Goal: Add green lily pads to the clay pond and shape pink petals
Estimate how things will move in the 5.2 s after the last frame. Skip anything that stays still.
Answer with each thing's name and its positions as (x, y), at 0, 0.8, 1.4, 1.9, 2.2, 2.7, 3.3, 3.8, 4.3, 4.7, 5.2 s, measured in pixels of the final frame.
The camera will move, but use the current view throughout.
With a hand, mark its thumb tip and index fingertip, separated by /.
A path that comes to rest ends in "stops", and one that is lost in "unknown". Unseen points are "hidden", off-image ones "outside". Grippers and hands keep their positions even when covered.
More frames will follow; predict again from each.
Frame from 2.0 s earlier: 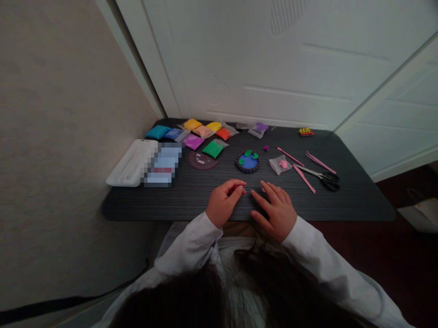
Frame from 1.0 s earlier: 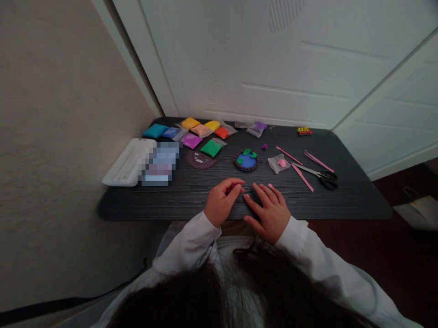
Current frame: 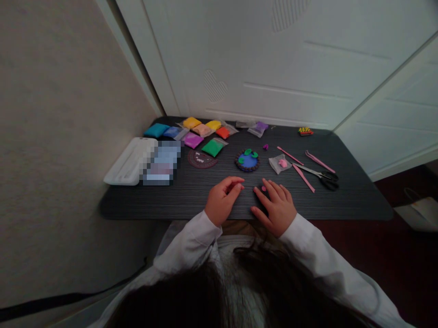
right hand: (254, 209)/(254, 190) (252, 211)/(252, 191) (256, 209)/(255, 190) (254, 208)/(253, 191) (254, 206)/(253, 191) (254, 207)/(253, 191) (258, 205)/(255, 190) (259, 205)/(254, 192) (259, 204)/(256, 191) (261, 199)/(258, 186) (256, 192)/(254, 189)

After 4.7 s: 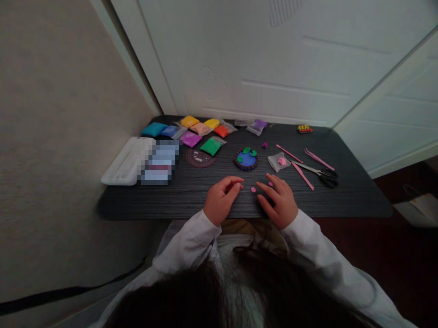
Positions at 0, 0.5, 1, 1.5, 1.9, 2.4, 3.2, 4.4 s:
pink clay petal: (253, 190) (252, 188) (262, 190) (259, 193) (258, 195) (258, 197) (255, 201) (252, 189)
left hand: (240, 185)/(244, 182) (239, 184)/(244, 182) (254, 195)/(256, 188) (254, 197)/(258, 195) (255, 199)/(258, 194) (255, 200)/(259, 198) (256, 201)/(255, 203) (246, 181)/(250, 178)
right hand: (260, 197)/(256, 185) (255, 190)/(253, 187) (265, 194)/(264, 191) (263, 198)/(263, 192) (264, 200)/(261, 196) (262, 201)/(259, 197) (258, 209)/(253, 196) (280, 192)/(278, 183)

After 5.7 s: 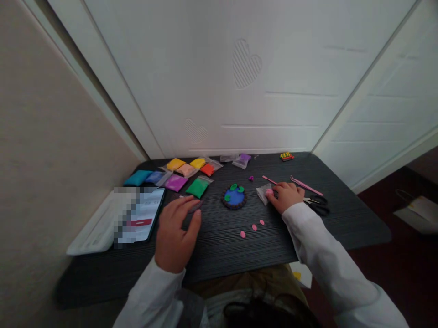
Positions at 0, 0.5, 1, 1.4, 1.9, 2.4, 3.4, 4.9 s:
clear bag of pink clay: (266, 193) (264, 218) (252, 236) (250, 238) (248, 245) (247, 240) (245, 247) (273, 202)
left hand: (199, 214)/(200, 202) (241, 232)/(247, 226) (244, 241)/(239, 232) (241, 243)/(247, 231) (242, 246)/(252, 245) (243, 247)/(245, 228) (245, 253)/(250, 240) (230, 238)/(233, 233)
right hand: (269, 192)/(272, 191) (268, 209)/(272, 209) (260, 229)/(265, 228) (260, 237)/(262, 233) (257, 241)/(258, 238) (256, 237)/(258, 236) (257, 241)/(254, 241) (277, 204)/(283, 196)

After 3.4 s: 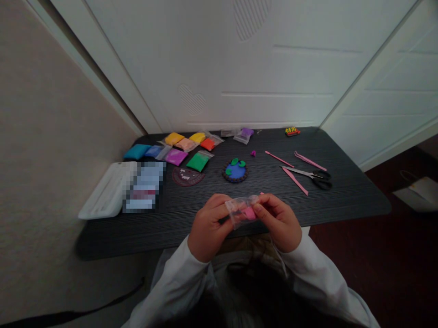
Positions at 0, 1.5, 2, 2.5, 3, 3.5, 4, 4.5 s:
clear bag of pink clay: (243, 210) (274, 172) (272, 171) stops
small lump of pink clay: hidden hidden (224, 215) (227, 204) (229, 202) (231, 217) (233, 233) (238, 240)
left hand: (244, 217)/(249, 206) (228, 204)/(232, 200) (235, 220)/(224, 219) (229, 205)/(235, 199) (232, 206)/(233, 197) (238, 219)/(238, 213) (237, 233)/(245, 231) (237, 239)/(240, 243)
right hand: (255, 207)/(253, 207) (277, 175)/(284, 168) (279, 174)/(283, 164) (280, 174)/(281, 166) stops

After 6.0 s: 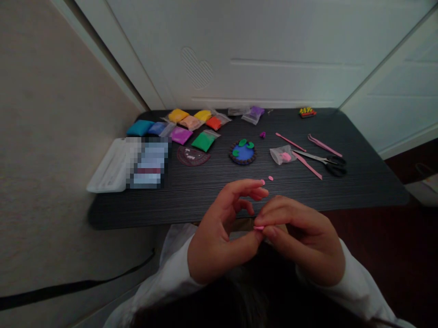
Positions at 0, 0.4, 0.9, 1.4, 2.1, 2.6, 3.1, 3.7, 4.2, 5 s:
small lump of pink clay: (259, 228) (256, 235) (268, 217) (277, 219) (275, 218) (274, 216) (275, 211) (274, 205) stops
left hand: (262, 235)/(260, 184) (257, 238)/(252, 182) (257, 234)/(253, 227) (264, 243)/(251, 249) (264, 252)/(248, 260) (265, 246)/(251, 258) (261, 245)/(251, 252) (258, 241)/(242, 257) (260, 244)/(247, 257) (266, 257)/(260, 256)
right hand: (267, 236)/(258, 229) (265, 244)/(253, 239) (271, 213)/(268, 221) (280, 215)/(281, 226) (278, 214)/(276, 221) (277, 214)/(277, 221) (278, 209)/(277, 213) (276, 204)/(277, 209) (276, 202)/(277, 208) (275, 205)/(275, 206)

